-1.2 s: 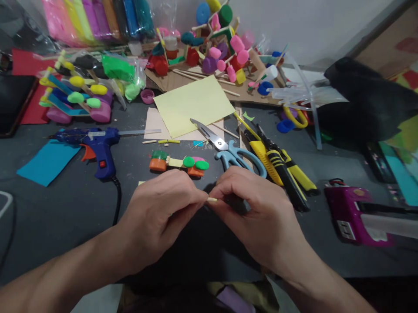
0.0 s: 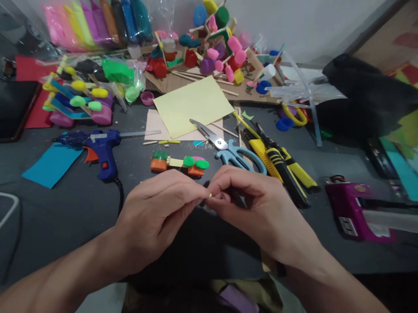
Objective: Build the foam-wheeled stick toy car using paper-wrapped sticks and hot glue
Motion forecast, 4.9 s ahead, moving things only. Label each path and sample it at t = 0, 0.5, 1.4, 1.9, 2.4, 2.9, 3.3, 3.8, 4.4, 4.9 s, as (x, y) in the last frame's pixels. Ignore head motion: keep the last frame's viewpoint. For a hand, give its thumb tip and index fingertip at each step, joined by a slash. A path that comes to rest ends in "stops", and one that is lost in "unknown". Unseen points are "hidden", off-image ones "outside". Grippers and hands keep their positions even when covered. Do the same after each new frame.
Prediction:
left hand: (195, 195)/(210, 199) (198, 195)/(207, 202) (199, 194)/(205, 203) (201, 194)/(205, 202) (198, 194)/(199, 205) (197, 195)/(207, 199) stops
right hand: (208, 197)/(211, 206) (208, 192)/(213, 204) (209, 192)/(211, 200) (208, 191)/(212, 199) (206, 192)/(209, 199) (207, 192)/(213, 201) (209, 184)/(216, 206) (205, 190)/(209, 196) (200, 189)/(211, 199) (204, 193)/(212, 200)

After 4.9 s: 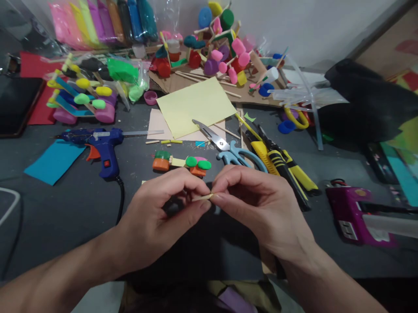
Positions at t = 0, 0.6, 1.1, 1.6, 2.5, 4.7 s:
left hand: (203, 199)/(208, 201) (212, 209)/(216, 197) (213, 200)/(222, 200) (208, 193)/(218, 193) (208, 190)/(216, 190) unknown
right hand: (206, 193)/(215, 201) (210, 199)/(218, 208) (211, 198)/(215, 207) (214, 193)/(215, 195) (211, 193)/(210, 194) unknown

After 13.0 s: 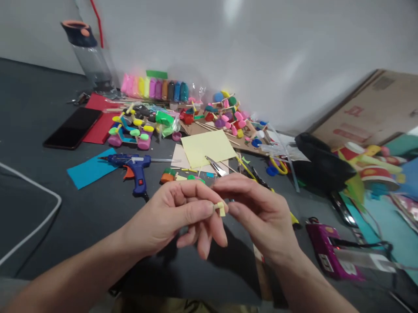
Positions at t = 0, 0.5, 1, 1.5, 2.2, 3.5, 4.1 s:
right hand: (219, 197)/(214, 187) (216, 205)/(217, 196) (215, 203)/(217, 196) (219, 204)/(219, 199) (219, 205)/(219, 201) (223, 205)/(222, 200) (223, 204)/(224, 205)

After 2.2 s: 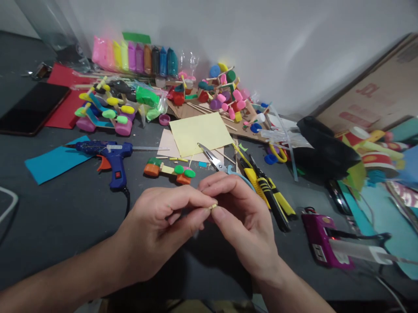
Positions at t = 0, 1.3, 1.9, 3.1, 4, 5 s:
short wooden stick wrapped in yellow paper: (213, 207) (209, 201) (209, 203) (209, 216) (207, 217) (206, 208)
left hand: (209, 208)/(216, 212) (215, 202)/(213, 206) (214, 204)/(208, 214) (212, 213)/(200, 230) (216, 209)/(197, 227) (214, 197)/(198, 212)
right hand: (207, 204)/(206, 201) (213, 203)/(210, 199) (213, 202)/(213, 204) (220, 215)/(213, 208) (208, 223)/(208, 220) (211, 212)/(209, 215)

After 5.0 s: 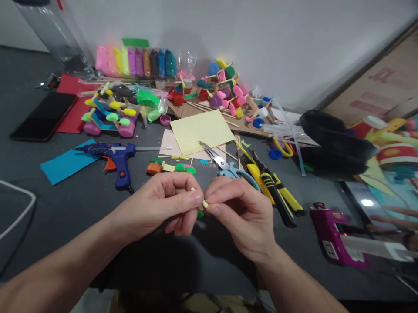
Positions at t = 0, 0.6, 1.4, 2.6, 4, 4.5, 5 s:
short wooden stick wrapped in yellow paper: (203, 202) (205, 197) (201, 185) (163, 158) (176, 170) (175, 184) (194, 195)
narrow yellow paper strip: hidden hidden hidden (162, 194) hidden (202, 176) (195, 178)
left hand: (211, 191)/(197, 207) (213, 188)/(199, 204) (201, 185)/(202, 183) (163, 147)/(162, 153) (184, 170)/(183, 172) (210, 183)/(198, 179) (211, 180)/(193, 186)
right hand: (207, 205)/(206, 209) (202, 201)/(204, 202) (202, 190)/(204, 198) (173, 196)/(175, 200) (173, 202)/(170, 201) (209, 184)/(210, 191) (204, 193)/(199, 201)

